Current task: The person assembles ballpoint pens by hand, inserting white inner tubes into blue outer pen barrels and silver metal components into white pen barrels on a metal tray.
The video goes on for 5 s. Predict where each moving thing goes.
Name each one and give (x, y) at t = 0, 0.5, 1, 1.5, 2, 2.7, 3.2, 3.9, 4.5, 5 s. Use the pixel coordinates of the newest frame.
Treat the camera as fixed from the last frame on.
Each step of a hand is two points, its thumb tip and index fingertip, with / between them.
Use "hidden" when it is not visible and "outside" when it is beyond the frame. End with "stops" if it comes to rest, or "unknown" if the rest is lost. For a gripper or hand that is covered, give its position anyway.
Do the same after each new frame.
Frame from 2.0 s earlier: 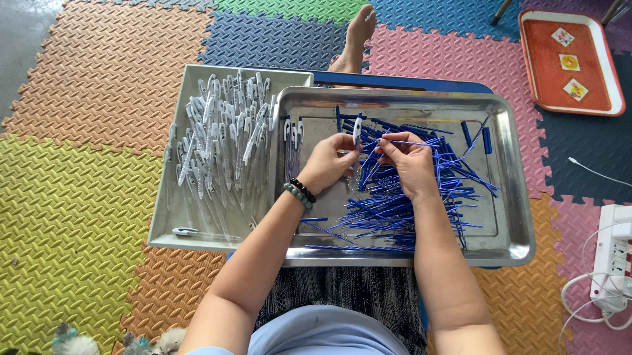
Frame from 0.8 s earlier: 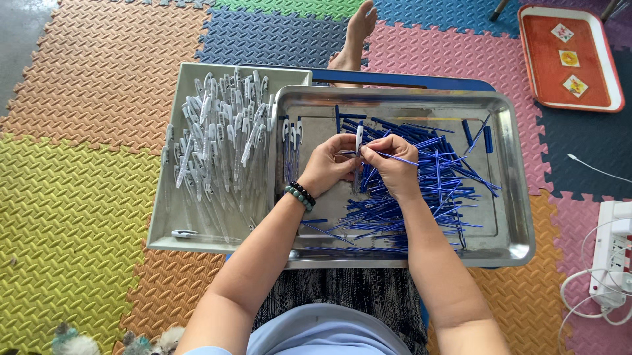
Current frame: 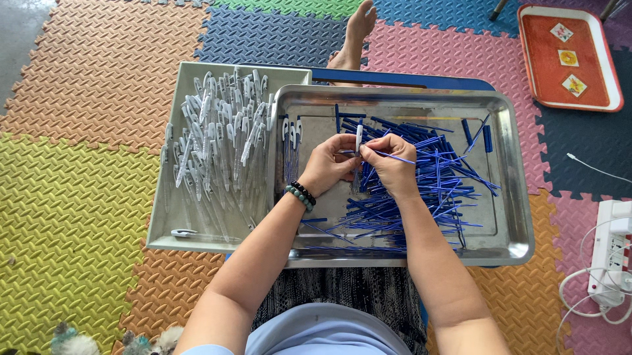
clear pen barrel with white clip: (357, 156) (358, 156) (365, 171) (365, 173) (363, 172) (361, 173) (362, 171) (362, 171) (355, 156) (357, 157)
blue ink refill tube: (388, 155) (403, 148) (411, 145) (411, 144) (411, 146) (411, 146) (412, 145) (412, 145) (394, 144) (392, 146)
left hand: (363, 161)/(359, 140) (364, 159)/(363, 139) (368, 180)/(374, 156) (366, 180)/(373, 157) (366, 180)/(371, 157) (364, 180)/(369, 157) (363, 178)/(370, 157) (363, 177)/(371, 157) (361, 161)/(358, 134) (362, 162)/(358, 135)
right hand: (358, 148)/(369, 147) (374, 145)/(385, 140) (383, 132)/(382, 143) (381, 135)/(383, 146) (380, 136)/(387, 150) (378, 141)/(385, 151) (381, 136)/(384, 146) (381, 136)/(384, 146) (366, 145)/(372, 143) (364, 144)/(371, 145)

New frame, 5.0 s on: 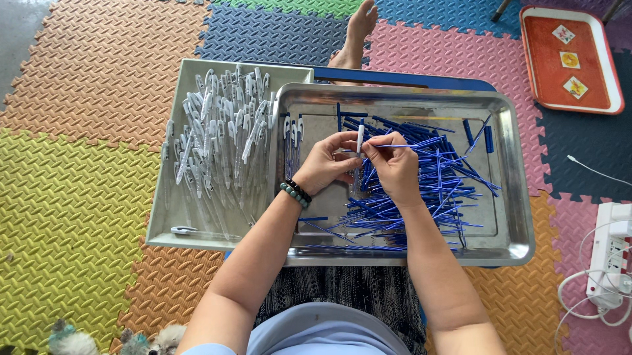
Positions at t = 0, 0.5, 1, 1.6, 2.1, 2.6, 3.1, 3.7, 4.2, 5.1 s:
clear pen barrel with white clip: (358, 157) (357, 154) (363, 169) (363, 173) (363, 174) (363, 175) (363, 177) (364, 175) (363, 174) (355, 168)
blue ink refill tube: (394, 146) (377, 160) (411, 142) (412, 144) (413, 145) (415, 145) (425, 142) stops
left hand: (363, 162)/(360, 134) (363, 157)/(357, 134) (367, 175)/(370, 153) (367, 181)/(372, 158) (366, 181)/(370, 158) (368, 183)/(372, 161) (367, 185)/(372, 163) (366, 183)/(371, 161) (366, 181)/(370, 159) (362, 176)/(366, 153)
right hand: (366, 144)/(373, 145) (360, 150)/(359, 152) (386, 130)/(382, 142) (379, 139)/(384, 148) (379, 140)/(384, 148) (379, 141)/(390, 152) (389, 135)/(398, 146) (392, 132)/(396, 141) (389, 134)/(390, 140) (394, 133)/(391, 137)

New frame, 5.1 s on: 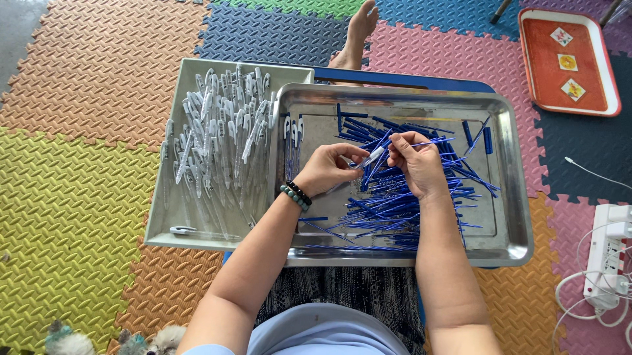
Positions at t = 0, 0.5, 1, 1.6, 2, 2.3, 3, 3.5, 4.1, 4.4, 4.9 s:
blue ink refill tube: (423, 144) (423, 143) (420, 146) (417, 146) (429, 144) (426, 143) (425, 143) (426, 147) (425, 151) (423, 151) (435, 146)
left hand: (363, 176)/(367, 153) (363, 175)/(366, 153) (367, 171)/(369, 152) (367, 172)/(369, 152) (365, 173)/(369, 155) (364, 166)/(368, 151) (361, 161)/(369, 147) stops
right hand: (394, 133)/(391, 137) (395, 133)/(391, 134) (389, 137)/(388, 138) (384, 140)/(385, 141) (397, 133)/(398, 138) (395, 134)/(393, 136) (399, 135)/(394, 129) (396, 136)/(397, 132) (390, 136)/(398, 137) (390, 138)/(397, 132) (408, 130)/(412, 122)

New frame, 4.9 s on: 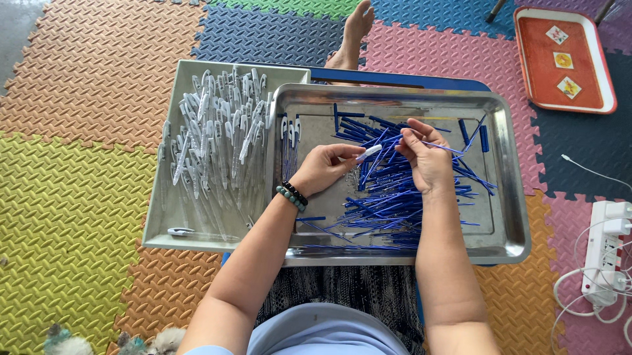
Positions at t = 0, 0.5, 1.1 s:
clear pen barrel with white clip: (352, 163) (317, 163) (315, 163)
blue ink refill tube: (432, 145) (415, 143) (374, 159)
left hand: (357, 162)/(365, 148) (328, 159)/(334, 160) (327, 162)/(322, 167)
right hand: (404, 130)/(409, 122) (379, 138)/(390, 131) (354, 162)/(352, 151)

